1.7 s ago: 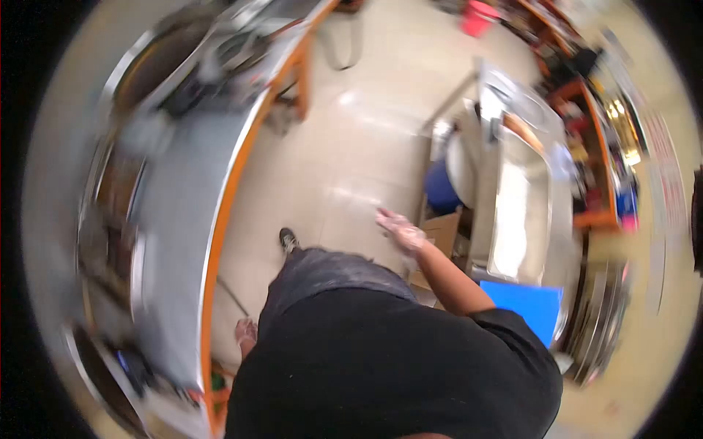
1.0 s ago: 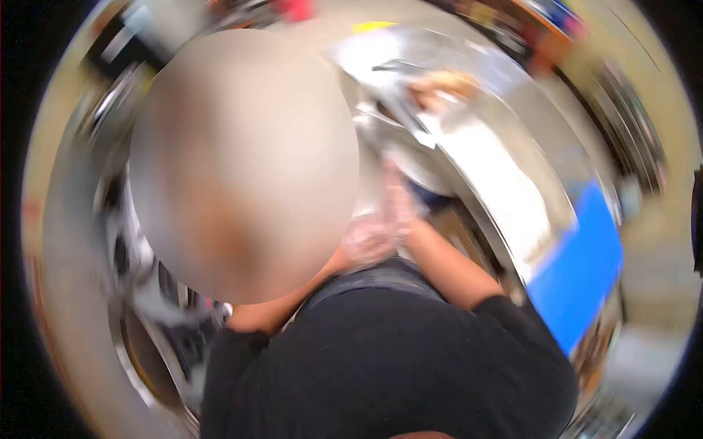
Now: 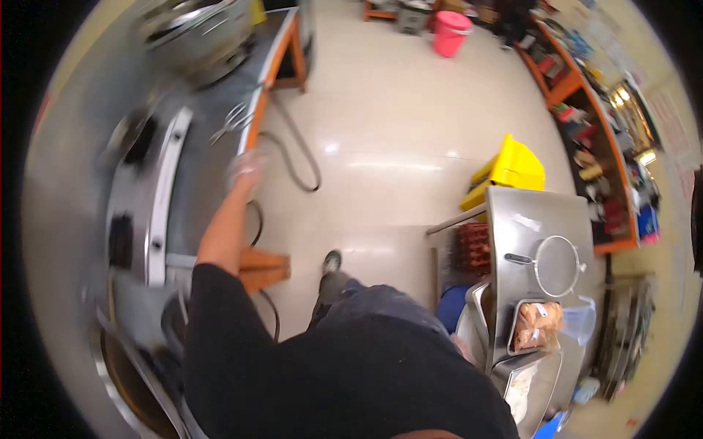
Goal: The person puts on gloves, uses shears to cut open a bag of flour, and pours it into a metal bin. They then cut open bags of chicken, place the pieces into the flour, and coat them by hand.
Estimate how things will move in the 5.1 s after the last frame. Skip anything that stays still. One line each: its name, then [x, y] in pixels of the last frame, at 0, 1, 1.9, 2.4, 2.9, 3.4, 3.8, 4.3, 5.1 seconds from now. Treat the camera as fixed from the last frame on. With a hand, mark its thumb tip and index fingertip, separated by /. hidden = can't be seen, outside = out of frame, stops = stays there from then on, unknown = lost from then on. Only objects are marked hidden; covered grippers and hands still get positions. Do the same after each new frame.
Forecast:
metal kitchen shears: [232, 122] [229, 119] [485, 295] [503, 399] [505, 414] [506, 412] [514, 406] [513, 404] [528, 313]
clear plastic chicken bag: [538, 315] [538, 315] [538, 315] [538, 315] [535, 320] [523, 314] [522, 315] [525, 316] [551, 322]
left hand: [260, 157]/[255, 159] [225, 127]/[223, 124] [470, 308]/[477, 293] [513, 396]/[521, 382] [563, 325]/[563, 316] [562, 328]/[563, 317] [565, 323]/[565, 318] [569, 329]/[567, 321] [578, 342]/[576, 337]
right hand: [445, 344]/[448, 342] [406, 286]/[411, 290] [536, 337]/[562, 317] [503, 409]/[521, 397] [512, 415]/[509, 410] [510, 407]/[508, 407] [511, 395]/[518, 400] [509, 397]/[517, 399] [530, 320]/[528, 312]

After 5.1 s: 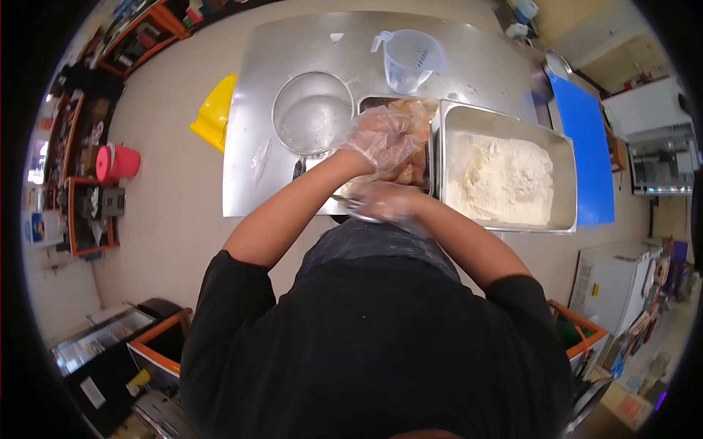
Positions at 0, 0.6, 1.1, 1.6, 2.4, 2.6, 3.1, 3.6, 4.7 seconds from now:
metal kitchen shears: [354, 203] [319, 187] stops
clear plastic chicken bag: [379, 151] [398, 159] [443, 179] [578, 199] [585, 190] [586, 182] [595, 176] [604, 175] [364, 137]
left hand: [412, 139]/[407, 132] [420, 147]/[413, 134] [464, 153]/[464, 149] [619, 225]/[617, 217] [549, 180]/[540, 175] [539, 180]/[530, 173] [469, 179]/[463, 172] [472, 183]/[464, 174] [367, 162]/[363, 133]
right hand: [358, 214]/[352, 203] [377, 213]/[376, 196] [427, 207]/[419, 192] [547, 206]/[532, 185] [616, 183]/[620, 173] [609, 167]/[611, 157] [619, 150]/[618, 147] [648, 156]/[643, 156] [428, 150]/[428, 140]

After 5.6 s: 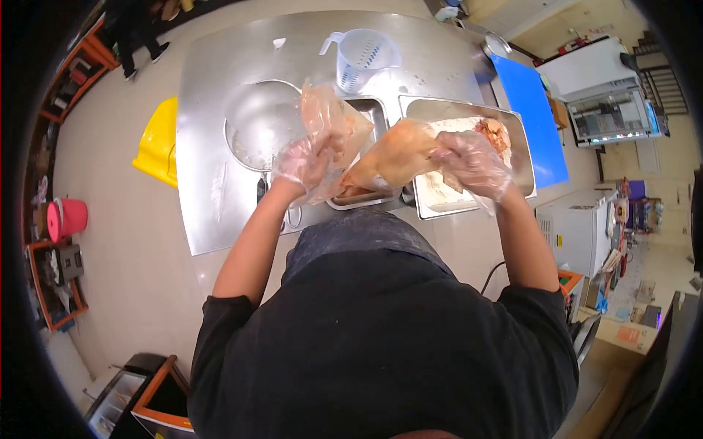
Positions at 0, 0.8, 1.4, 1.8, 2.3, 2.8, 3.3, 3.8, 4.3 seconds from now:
clear plastic chicken bag: [333, 137] [383, 168] stops
clear plastic chicken bag: [395, 156] [510, 132] [509, 152] [542, 150] [531, 150] [560, 148] [549, 150] [576, 152] [578, 155]
left hand: [330, 150]/[335, 141] [498, 110]/[507, 118] [532, 128]/[522, 132] [581, 140]/[570, 134] [581, 139]/[570, 133] [517, 103]/[511, 106] [498, 124]/[489, 117] [509, 142]/[493, 142] [486, 143]/[472, 140]
right hand: [438, 152]/[442, 151] [599, 153]/[586, 153] [557, 175]/[552, 173] [571, 179]/[578, 166] [558, 139]/[554, 135] [586, 132]/[579, 131] [577, 124]/[569, 123] [595, 128]/[586, 129] [599, 126]/[590, 125]

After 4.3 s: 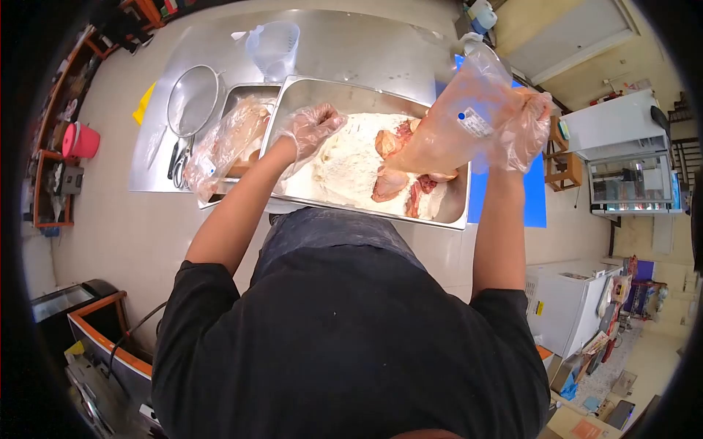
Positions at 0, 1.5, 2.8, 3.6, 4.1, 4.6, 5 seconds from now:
clear plastic chicken bag: [456, 123] [218, 139] stops
left hand: [344, 124]/[337, 123] [291, 125]/[290, 118] [417, 225]/[418, 223] [330, 140]/[330, 133] [293, 100]/[292, 101] [217, 122]/[209, 115] [289, 146]/[287, 142]
right hand: [539, 93]/[523, 94] [317, 144]/[324, 150] [395, 167]/[403, 139] [390, 190]/[401, 183] [384, 190]/[393, 186] [490, 204]/[494, 199] [525, 241]/[518, 237]

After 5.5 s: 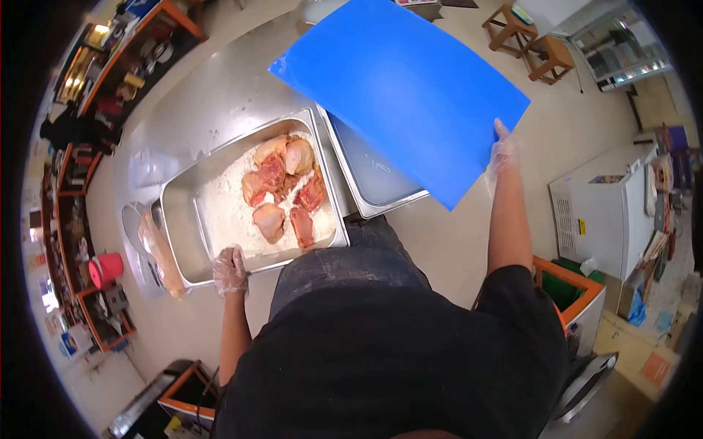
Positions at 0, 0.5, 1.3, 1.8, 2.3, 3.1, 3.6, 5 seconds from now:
blue plastic sheet: [401, 93] [378, 51] [348, 50] stops
raw chicken pieces: [283, 187] [283, 187] [283, 187] [283, 187] [283, 187] [258, 201] [252, 205] [222, 217]
left hand: [236, 250]/[235, 250] [238, 250]/[237, 253] [304, 223]/[285, 190] [279, 279]/[284, 271] [223, 182]/[229, 189] [210, 194]/[223, 194] [234, 214]/[238, 203] [208, 216]/[218, 209]
right hand: [500, 115]/[499, 114] [467, 62]/[467, 56] [325, 104]/[329, 74] [244, 164]/[216, 134] [305, 195]/[311, 196] [258, 202]/[264, 180] [235, 214]/[243, 196] [210, 241]/[205, 212]

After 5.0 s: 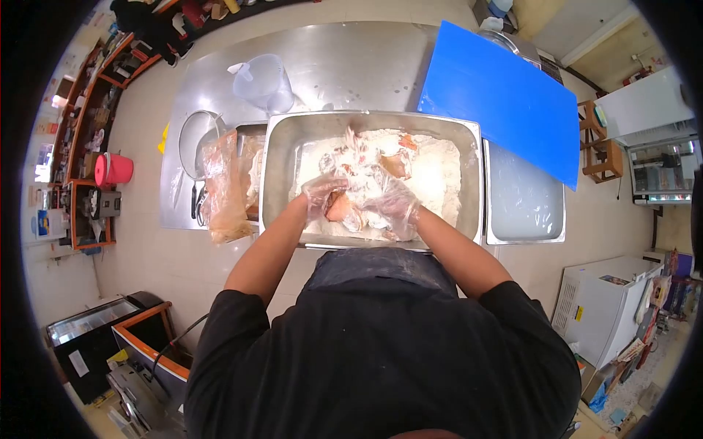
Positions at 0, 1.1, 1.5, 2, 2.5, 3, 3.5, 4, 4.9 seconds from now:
left hand: [348, 178]/[349, 175] [328, 156]/[311, 145] [360, 153]/[362, 165] [339, 179]/[334, 192] [345, 211]/[326, 174] [339, 148]/[335, 153] [339, 189]/[327, 196] [353, 206]/[359, 186] [328, 142]/[340, 155]
right hand: [357, 207]/[355, 173] [411, 154]/[407, 151] [386, 160]/[379, 163] [397, 222]/[396, 195] [396, 189]/[394, 166] [363, 167]/[362, 163] [402, 179]/[405, 186] [394, 199]/[390, 168] [391, 153]/[388, 154]

